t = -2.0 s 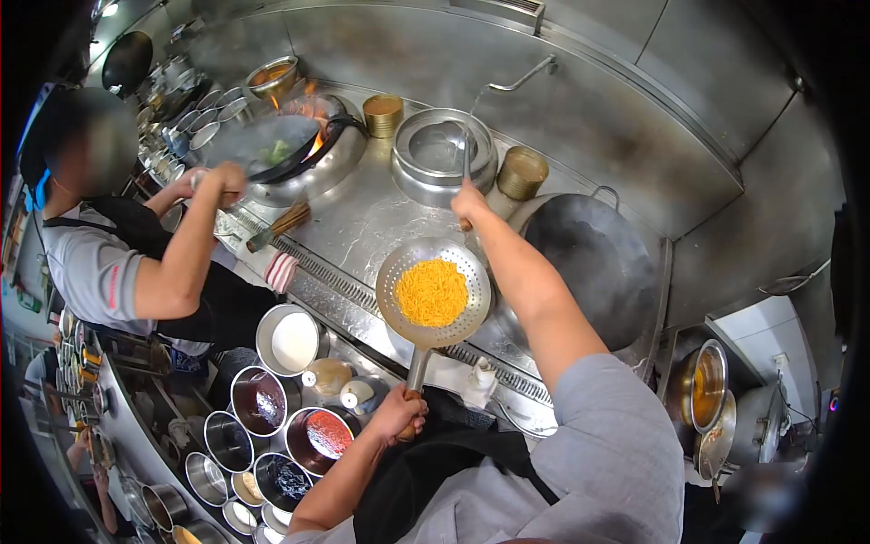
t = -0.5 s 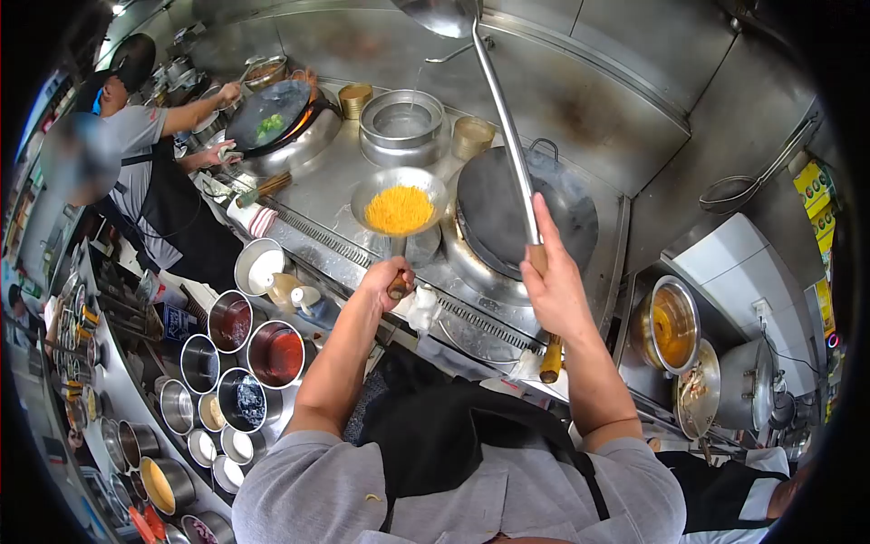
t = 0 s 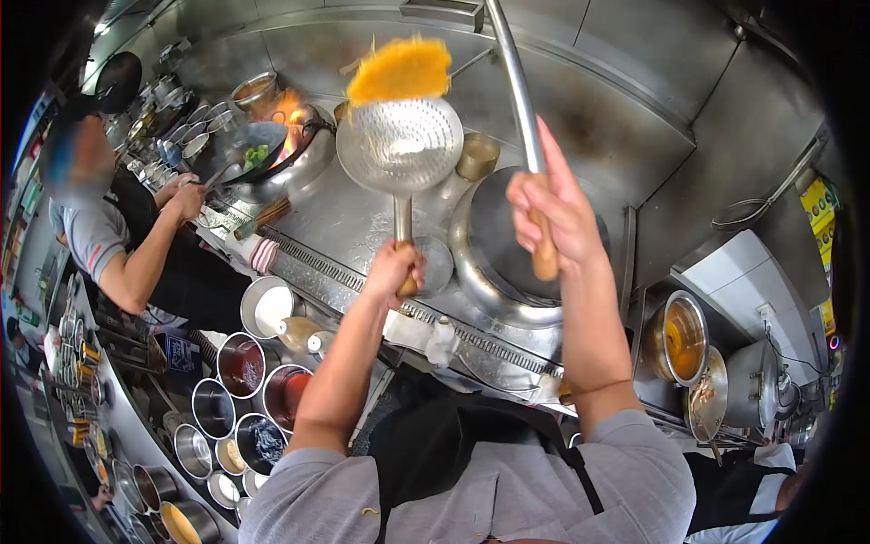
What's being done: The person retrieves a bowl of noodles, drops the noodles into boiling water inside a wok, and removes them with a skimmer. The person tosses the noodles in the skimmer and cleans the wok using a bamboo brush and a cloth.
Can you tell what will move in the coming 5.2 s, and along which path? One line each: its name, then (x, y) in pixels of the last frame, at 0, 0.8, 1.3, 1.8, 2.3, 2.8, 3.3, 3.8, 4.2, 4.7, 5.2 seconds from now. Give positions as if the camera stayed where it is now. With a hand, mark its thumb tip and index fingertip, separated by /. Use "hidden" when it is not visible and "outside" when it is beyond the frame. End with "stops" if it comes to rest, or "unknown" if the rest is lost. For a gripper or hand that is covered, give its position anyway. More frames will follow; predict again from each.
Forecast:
perforated metal skimmer: (400, 160) (388, 267) (391, 212) (407, 247) (417, 239) (413, 179) (404, 163) (417, 41) (445, 254) (393, 121) (407, 215)
clump of yellow noodles: (400, 72) (390, 256) (392, 200) (406, 242) (405, 153) (420, 168) (416, 134) (419, 27) (449, 256) (424, 227) (399, 197)
long steel ladle with wooden grip: (519, 88) (403, 140) (416, 158) (504, 183) (508, 186) (599, 296) (611, 347) (636, 332) (627, 364) (623, 358) (466, 227)
left hand: (418, 254)/(413, 247) (380, 347)/(379, 340) (398, 272)/(397, 279) (422, 298)/(419, 301) (438, 325)/(434, 320) (394, 282)/(395, 282) (410, 274)/(405, 266) (409, 119)/(411, 111) (438, 312)/(435, 306) (415, 198)/(412, 188) (431, 324)/(420, 313)
right hand: (526, 190)/(533, 133) (392, 158)/(394, 158) (428, 174)/(433, 169) (534, 304)/(541, 246) (531, 315)/(538, 243) (579, 402)/(602, 365) (572, 425)/(599, 399) (596, 421)/(621, 397) (592, 436)/(616, 414) (592, 437)/(614, 411) (503, 327)/(504, 271)

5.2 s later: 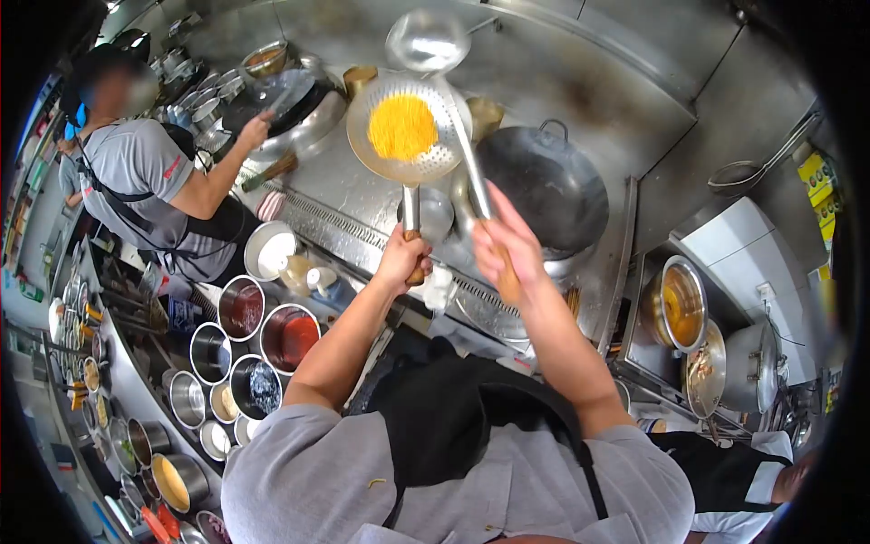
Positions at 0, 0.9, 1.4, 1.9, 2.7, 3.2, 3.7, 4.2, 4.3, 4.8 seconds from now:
perforated metal skimmer: (409, 143) (404, 171) (412, 160) (415, 78) (389, 22) (415, 69) (230, 244) (105, 325) (92, 329) (244, 319)
clump of yellow noodles: (402, 126) (398, 160) (394, 148) (388, 66) (460, 40) (468, 68) (212, 278) (104, 331) (112, 318) (135, 286)
long steel ladle with wooden grip: (461, 136) (449, 89) (450, 96) (536, 115) (654, 289) (640, 309) (609, 272) (547, 253) (551, 247) (618, 260)
left hand: (428, 246)/(419, 236) (406, 229)/(399, 227) (410, 236)/(405, 225) (396, 155)/(392, 159) (454, 115)/(453, 117) (462, 157)/(466, 166) (247, 370)/(253, 349) (141, 366)/(139, 369) (141, 367)/(128, 373) (350, 410)/(331, 403)
right hand: (495, 226)/(497, 183) (463, 210)/(485, 156) (471, 217)/(485, 167) (536, 253)/(566, 207) (609, 369)/(631, 341) (605, 381)/(623, 353) (599, 349)/(618, 317) (551, 333)/(573, 301) (553, 334)/(574, 302) (595, 337)/(616, 308)

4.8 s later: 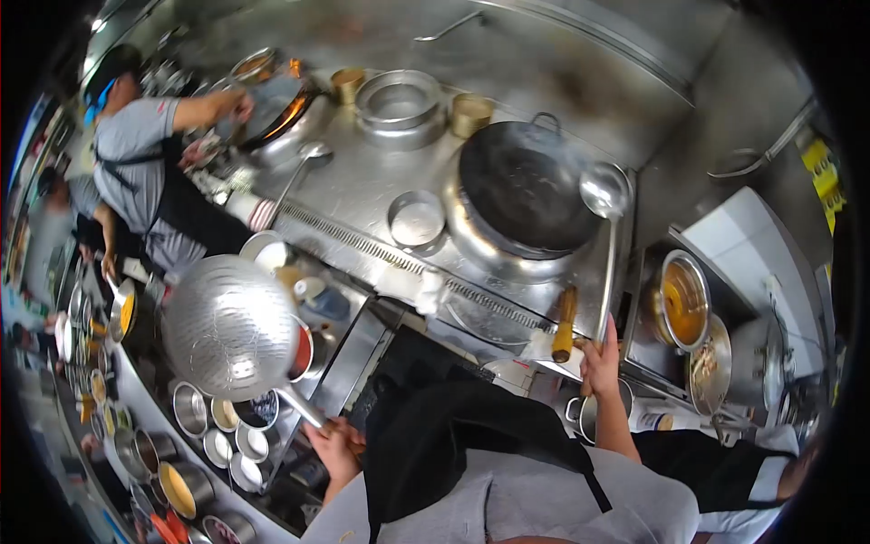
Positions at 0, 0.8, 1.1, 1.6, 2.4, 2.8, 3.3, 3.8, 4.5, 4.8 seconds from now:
perforated metal skimmer: (237, 333) (412, 223) (405, 217) stops
long steel ladle with wooden grip: (609, 265) (404, 101) (393, 87) (470, 76) (612, 304) (585, 308) stops
bamboo wok brush: (564, 325) (564, 325) (564, 325) (564, 325) (564, 325) (566, 321) (558, 194) (513, 210) (527, 151) (550, 198)
white cloth: (431, 291) (431, 291) (431, 290) (427, 278) (439, 171) (449, 178) (457, 181) (455, 178) stops
left hand: (336, 423)/(318, 415) (390, 299)/(377, 274) (424, 300)/(410, 268) (431, 266)/(429, 256) (459, 172)/(449, 173) (464, 178)/(444, 175) (462, 179)/(443, 171) (460, 174)/(442, 164) stops
right hand: (588, 344)/(611, 312) (410, 138)/(412, 132) (385, 107)/(388, 105) (495, 114)/(495, 108) (567, 383)/(592, 357) (555, 331)/(576, 325) (578, 243)/(580, 215) (526, 214)/(528, 206) (532, 178)/(540, 177) (559, 207)/(565, 206)

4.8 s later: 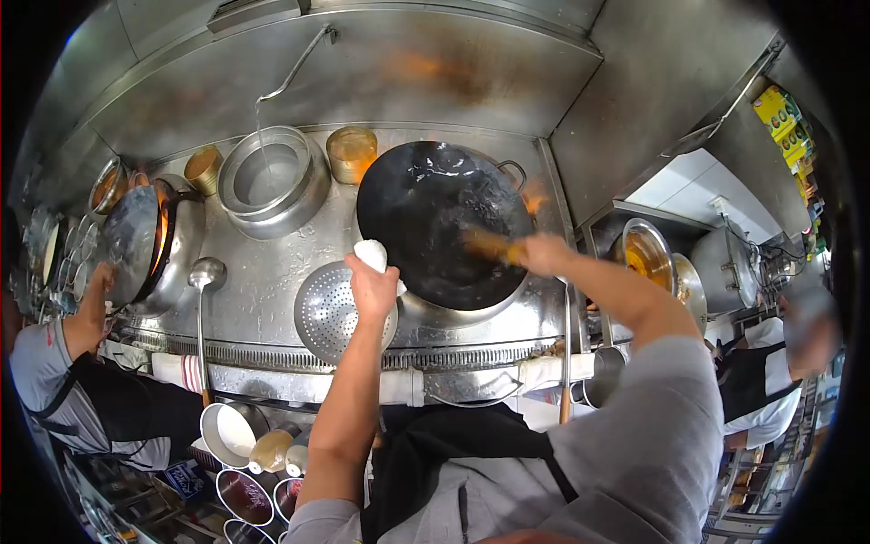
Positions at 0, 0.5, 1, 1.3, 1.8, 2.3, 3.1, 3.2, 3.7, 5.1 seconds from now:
bamboo wok brush: (495, 246) (496, 253) (495, 240) (421, 242) (409, 218) (517, 228) (427, 223) (457, 268) (450, 279) (620, 189)
white cloth: (372, 257) (380, 272) (377, 269) (375, 269) (376, 271) (377, 265) (372, 270) (367, 266) (375, 273) (415, 290)
left hand: (385, 268)/(357, 259) (396, 281)/(368, 274) (394, 282)/(364, 274) (394, 282)/(365, 274) (395, 282)/(364, 272) (392, 278)/(363, 267) (393, 274)/(375, 266) (393, 269)/(379, 265) (393, 292)/(391, 289) (431, 298)/(422, 299)
right hand: (508, 251)/(510, 241) (508, 253)/(507, 249) (504, 247)/(503, 231) (448, 262)/(449, 243) (437, 239)/(438, 218) (520, 232)/(521, 222) (447, 246)/(452, 232) (478, 273)/(476, 261) (473, 286)/(471, 267) (615, 206)/(612, 195)

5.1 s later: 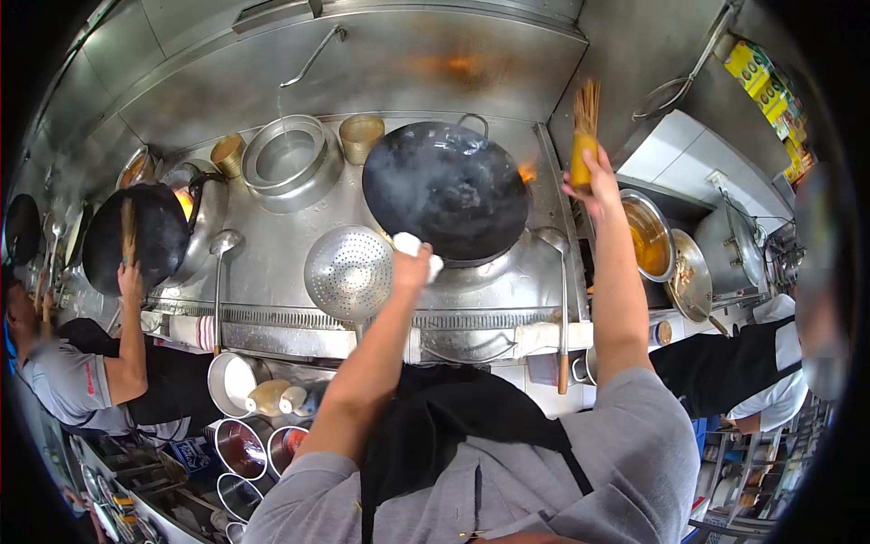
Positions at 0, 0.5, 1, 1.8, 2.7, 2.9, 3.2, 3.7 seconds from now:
long steel ladle with wooden grip: (564, 299) (564, 299) (564, 299) (564, 299) (567, 300) (568, 303) (614, 314) (661, 292)
bamboo wok brush: (585, 136) (446, 209) (410, 212) (518, 183) (531, 310) stops
white cloth: (415, 250) (435, 263) (437, 267) (400, 336) stops
left hand: (424, 247)/(417, 251) (448, 252)/(447, 261) (443, 258)/(445, 266) (469, 275)/(465, 253) (490, 325)/(491, 295) (457, 401)/(461, 378) (408, 437)/(411, 417) (398, 421)/(401, 404)
right hand: (582, 152)/(583, 146) (463, 209)/(463, 198) (433, 220)/(432, 210) (517, 187)/(524, 184) (556, 347)/(569, 338) (559, 376)/(569, 369) (572, 411)/(575, 402) (640, 328)/(651, 311)

